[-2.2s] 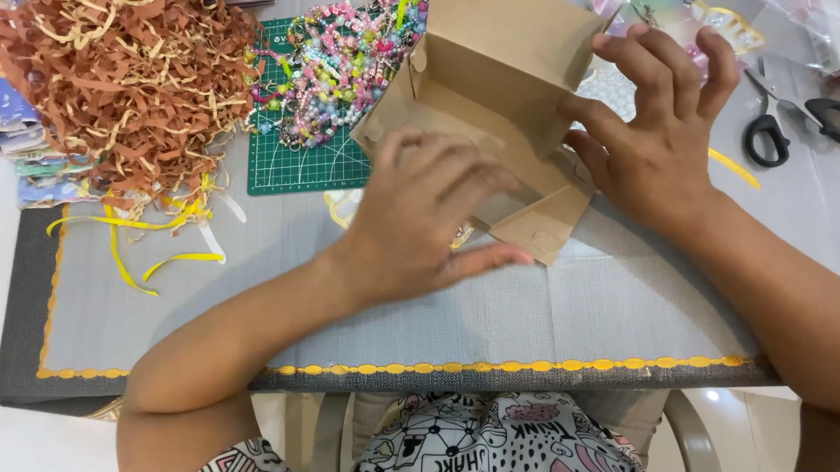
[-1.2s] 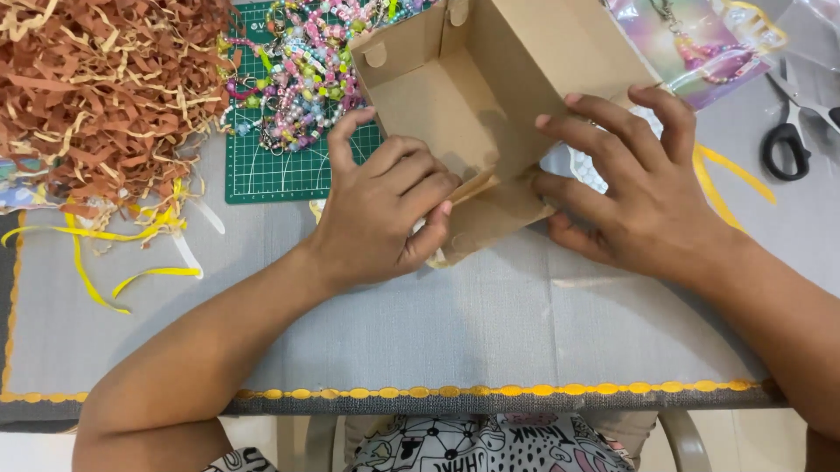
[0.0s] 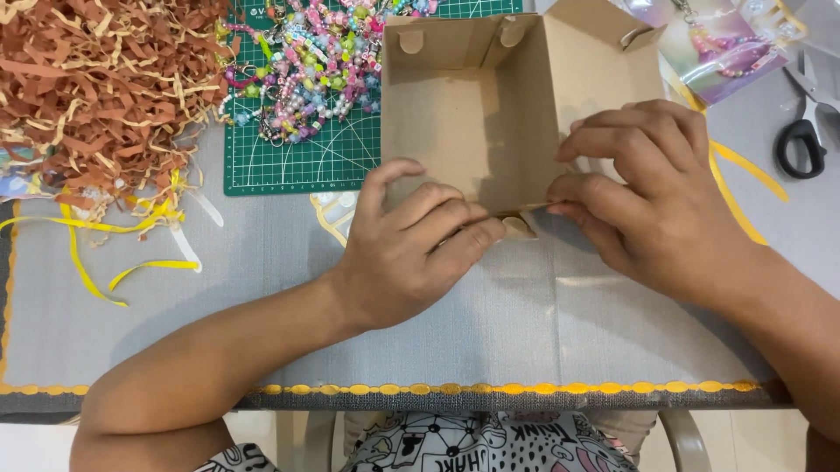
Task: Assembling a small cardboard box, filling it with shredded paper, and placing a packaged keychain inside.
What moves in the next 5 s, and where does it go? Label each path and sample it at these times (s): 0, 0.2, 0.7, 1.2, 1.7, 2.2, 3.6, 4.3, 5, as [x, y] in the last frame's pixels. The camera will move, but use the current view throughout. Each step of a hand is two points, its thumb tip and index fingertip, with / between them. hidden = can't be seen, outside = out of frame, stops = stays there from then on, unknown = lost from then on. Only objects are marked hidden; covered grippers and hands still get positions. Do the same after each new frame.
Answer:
small brown cardboard box: [514, 111] [500, 115] [494, 113] [497, 114] [500, 115] [501, 111] [502, 118] [508, 118] [508, 120]
left hand: [492, 210]/[495, 229] [512, 220]/[516, 192] [500, 214]/[494, 219] [505, 216]/[504, 218] [491, 200]/[493, 217] [500, 199]/[496, 203] [484, 205]/[502, 203] [491, 216]/[509, 212] [485, 217]/[505, 215]
right hand: [554, 191]/[561, 188] [531, 201]/[524, 204] [530, 222]/[524, 214] [528, 210]/[525, 213] [504, 202]/[515, 211] [527, 212]/[530, 226] [528, 245]/[520, 240] [530, 249]/[520, 250] [532, 223]/[552, 247]

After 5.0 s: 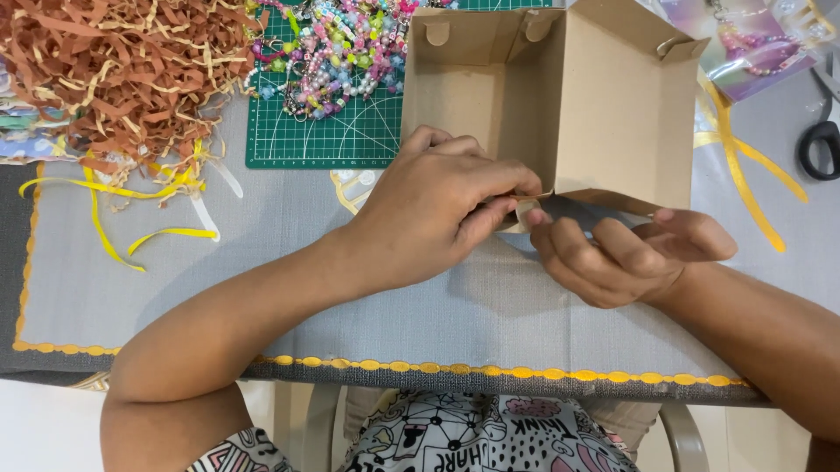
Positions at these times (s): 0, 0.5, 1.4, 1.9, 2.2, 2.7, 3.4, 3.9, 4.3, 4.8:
small brown cardboard box: [538, 108] [545, 117] [537, 105] [538, 109] [538, 103] [568, 74] [578, 73] [580, 71] [577, 78] [592, 77]
left hand: [509, 202]/[529, 201] [527, 210]/[532, 209] [517, 203]/[537, 205] [533, 228]/[532, 203] [519, 189]/[519, 190] [484, 182]/[482, 143] [490, 159]/[482, 159] [499, 176]/[513, 160] [502, 187]/[512, 159] [506, 178]/[494, 178]
right hand: [554, 213]/[572, 238] [554, 215]/[553, 231] [544, 226]/[572, 254] [543, 203]/[567, 205] [518, 202]/[540, 184] [641, 120]/[618, 134] [583, 128]/[598, 142] [550, 167]/[575, 186] [563, 171]/[575, 192] [542, 180]/[544, 186]

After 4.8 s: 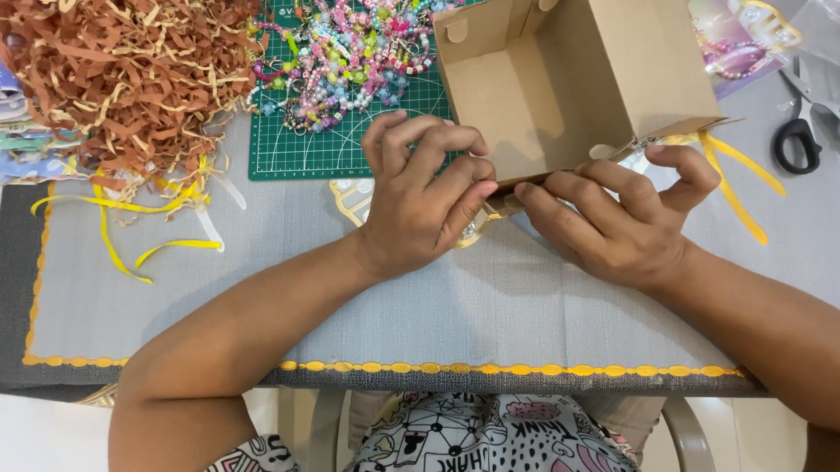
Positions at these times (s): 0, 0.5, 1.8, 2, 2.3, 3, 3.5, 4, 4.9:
small brown cardboard box: [567, 84] [564, 89] [573, 95] [575, 94] [574, 94] [577, 92] [574, 92] [564, 96] [522, 161]
left hand: [492, 180]/[482, 181] [499, 187]/[492, 195] [501, 192]/[500, 200] [496, 189]/[492, 196] [499, 189]/[493, 195] [504, 193]/[501, 200] [518, 203]/[506, 199] [515, 225]/[485, 222] [377, 75]/[384, 45]
right hand: [527, 181]/[529, 187] [531, 199]/[545, 219] [527, 214]/[540, 224] [522, 210]/[527, 209] [530, 222]/[539, 221] [540, 191]/[533, 206] [525, 193]/[536, 181] [543, 191]/[538, 207] [546, 233]/[607, 246]

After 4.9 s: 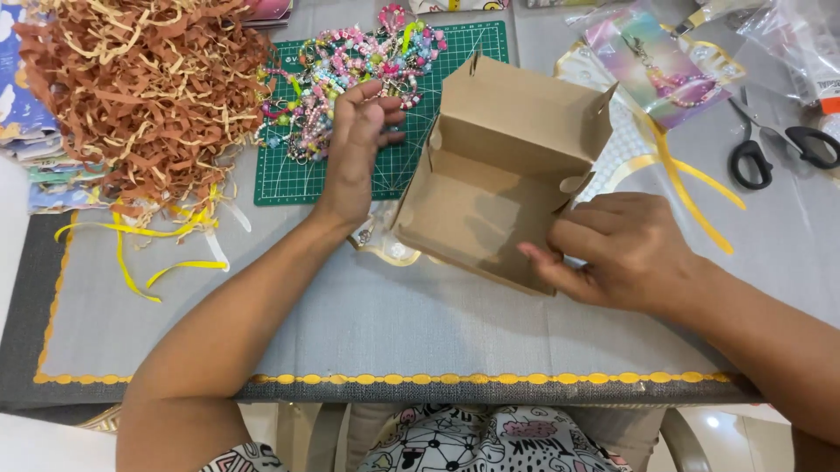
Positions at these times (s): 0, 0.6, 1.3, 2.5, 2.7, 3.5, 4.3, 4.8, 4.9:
small brown cardboard box: [501, 181] [476, 163] [516, 191] [506, 126] [524, 120] [526, 132] [498, 134] stops
left hand: [373, 110]/[380, 85] [412, 128]/[356, 67] [428, 150]/[450, 136] [437, 15]/[449, 21] [457, 8]/[471, 22] [454, 74]/[459, 97] [423, 98]/[424, 125] [420, 107]/[419, 137] [419, 106]/[417, 139]
right hand: [526, 245]/[582, 255] [591, 142]/[624, 118] [576, 144]/[610, 183] outside/[613, 46] outside/[655, 3] outside/[678, 2] [537, 63]/[542, 80] [545, 94]/[556, 111] [532, 94]/[547, 115]

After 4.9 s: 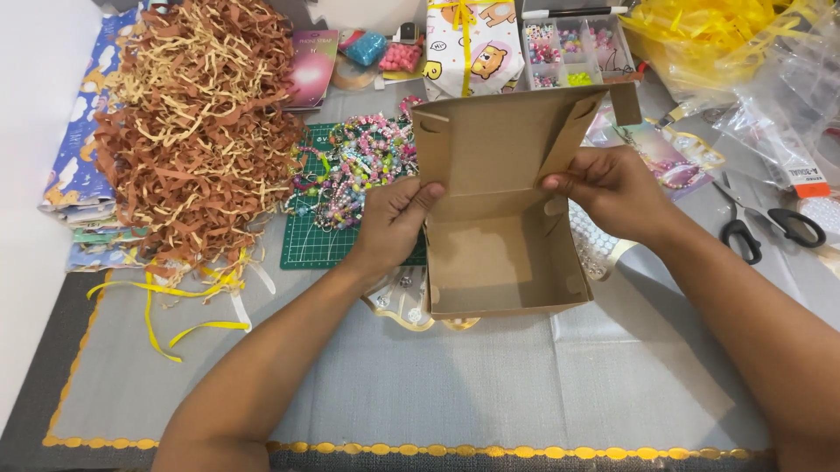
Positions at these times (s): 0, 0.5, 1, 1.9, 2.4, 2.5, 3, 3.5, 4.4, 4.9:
small brown cardboard box: [503, 214] [506, 223] [520, 234] [520, 250] [520, 266] [523, 270] [527, 264] [527, 250] [521, 244] [516, 249]
left hand: [435, 187]/[431, 214] [421, 172]/[434, 188] [449, 175]/[460, 133] [447, 174]/[463, 146] [441, 182]/[460, 177] [459, 191]/[470, 172] [523, 251]/[430, 100] [415, 178]/[408, 97] [405, 162]/[443, 151] [447, 166]/[442, 158]
right hand: [535, 180]/[549, 198] [572, 155]/[562, 167] [604, 131]/[589, 127] [657, 128]/[633, 145] [641, 142]/[622, 156] [638, 147]/[623, 156] [575, 186]/[653, 107] [676, 156]/[717, 86] [675, 123]/[623, 107] [629, 193]/[581, 117]

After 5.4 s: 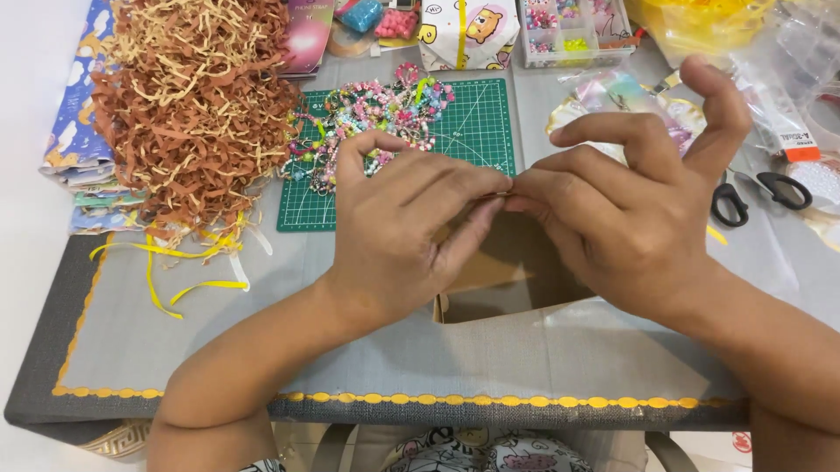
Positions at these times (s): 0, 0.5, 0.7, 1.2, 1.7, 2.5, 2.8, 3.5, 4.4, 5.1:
small brown cardboard box: [512, 249] [507, 248] [510, 241] [503, 236] [512, 239] [501, 224] [503, 237] [508, 217] [522, 193] [524, 196]
left hand: [495, 184]/[500, 187] [459, 202]/[480, 213] [433, 191]/[467, 197] [466, 175]/[473, 207] [500, 176]/[490, 205] [461, 140]/[449, 177] [464, 185]/[473, 211] [453, 135]/[439, 146] [405, 141]/[448, 95] [468, 159]/[466, 119]
right hand: [530, 168]/[528, 187] [551, 192]/[523, 216] [517, 158]/[534, 187] [530, 158]/[543, 200] [563, 159]/[581, 216] [608, 104]/[609, 148] [524, 170]/[517, 193] [566, 124]/[570, 137] [618, 81]/[647, 56] [612, 61]/[643, 80]

